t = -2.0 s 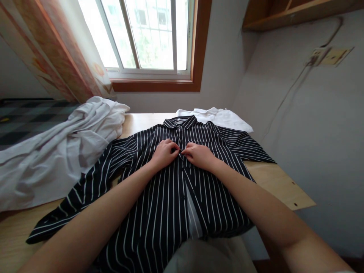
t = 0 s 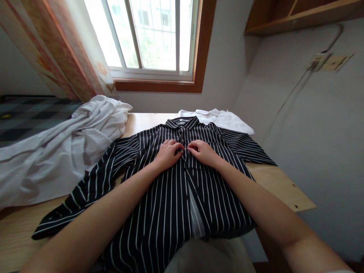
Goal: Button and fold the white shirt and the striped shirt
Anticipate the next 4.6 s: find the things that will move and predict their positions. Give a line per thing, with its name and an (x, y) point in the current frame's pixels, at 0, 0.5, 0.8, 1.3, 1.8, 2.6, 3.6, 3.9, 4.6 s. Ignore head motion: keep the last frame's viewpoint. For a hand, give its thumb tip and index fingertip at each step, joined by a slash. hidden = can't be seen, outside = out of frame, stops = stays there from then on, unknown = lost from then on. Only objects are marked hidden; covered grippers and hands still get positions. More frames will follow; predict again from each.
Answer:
black shirt with white stripes: (183, 174) (183, 174) (182, 174) (182, 171) (181, 166) stops
left hand: (183, 152)/(183, 150) (184, 158)/(185, 150) (183, 158)/(183, 146) (182, 152)/(181, 142) (180, 148)/(181, 143) (179, 155)/(182, 156) stops
right hand: (189, 149)/(188, 150) (183, 170)/(192, 171) (191, 149)/(195, 154) (195, 155)/(202, 145) (201, 147)/(201, 143) (186, 160)/(186, 158) (189, 155)/(187, 154) (186, 155)/(185, 154) (186, 157)/(184, 155)

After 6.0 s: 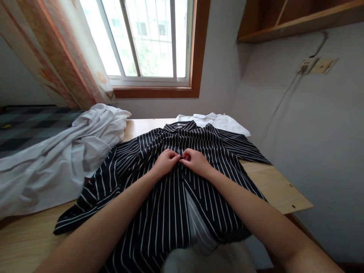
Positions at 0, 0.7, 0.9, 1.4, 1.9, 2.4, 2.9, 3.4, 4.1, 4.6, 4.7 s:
black shirt with white stripes: (180, 169) (181, 168) (181, 168) (181, 169) (180, 168) (180, 169) (180, 169) (182, 164) (180, 154) (181, 156) (182, 157)
left hand: (180, 156)/(179, 160) (182, 154)/(180, 159) (181, 154)/(179, 159) (182, 159)/(179, 160) (178, 155)/(180, 154) (178, 155)/(177, 155) (151, 153)/(146, 150) (143, 141)/(144, 139) (153, 131)/(148, 119) (171, 149)/(173, 140) (172, 148)/(174, 139)
right hand: (180, 161)/(183, 160) (183, 154)/(185, 159) (183, 152)/(185, 159) (183, 153)/(186, 160) (185, 153)/(184, 159) (185, 154)/(184, 157) (211, 147)/(217, 137) (218, 130)/(216, 128) (204, 126)/(204, 117) (185, 154)/(185, 147) (187, 160)/(185, 151)

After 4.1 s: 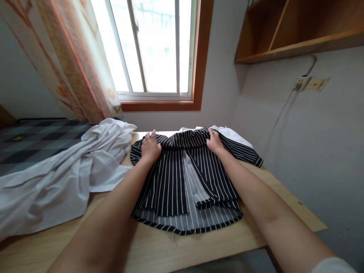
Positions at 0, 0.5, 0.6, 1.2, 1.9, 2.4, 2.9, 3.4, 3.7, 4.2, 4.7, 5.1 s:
black shirt with white stripes: (185, 167) (186, 169) (187, 171) (189, 176) stops
left hand: (159, 144)/(155, 132) (176, 162)/(178, 153) (177, 161)/(179, 151) (178, 142)/(180, 142) (177, 144)/(180, 137) (186, 160)/(188, 156) (183, 159)/(183, 159) (182, 159)/(180, 161) (183, 155)/(181, 159) (183, 156)/(183, 160) stops
right hand: (208, 139)/(208, 130) (191, 168)/(189, 160) (192, 173)/(189, 164) (195, 184)/(191, 173) (187, 156)/(191, 154) (191, 153)/(190, 154) (188, 155)/(188, 155) (187, 156)/(187, 155) stops

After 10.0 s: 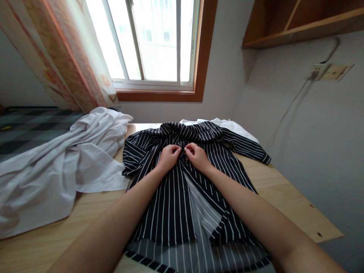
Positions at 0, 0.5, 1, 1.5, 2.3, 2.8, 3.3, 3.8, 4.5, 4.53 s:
left hand: (180, 148)/(182, 150) (183, 150)/(184, 153) (181, 152)/(181, 148) (174, 153)/(177, 149) (183, 167)/(182, 168) (185, 169)/(182, 171) (184, 163)/(181, 169) stops
right hand: (186, 149)/(184, 151) (186, 148)/(187, 152) (187, 147)/(190, 153) (188, 147)/(192, 157) (190, 164)/(190, 166) (189, 166)/(188, 166) (189, 167)/(186, 166) (187, 166)/(184, 165) (185, 164)/(184, 164) (185, 164)/(184, 164)

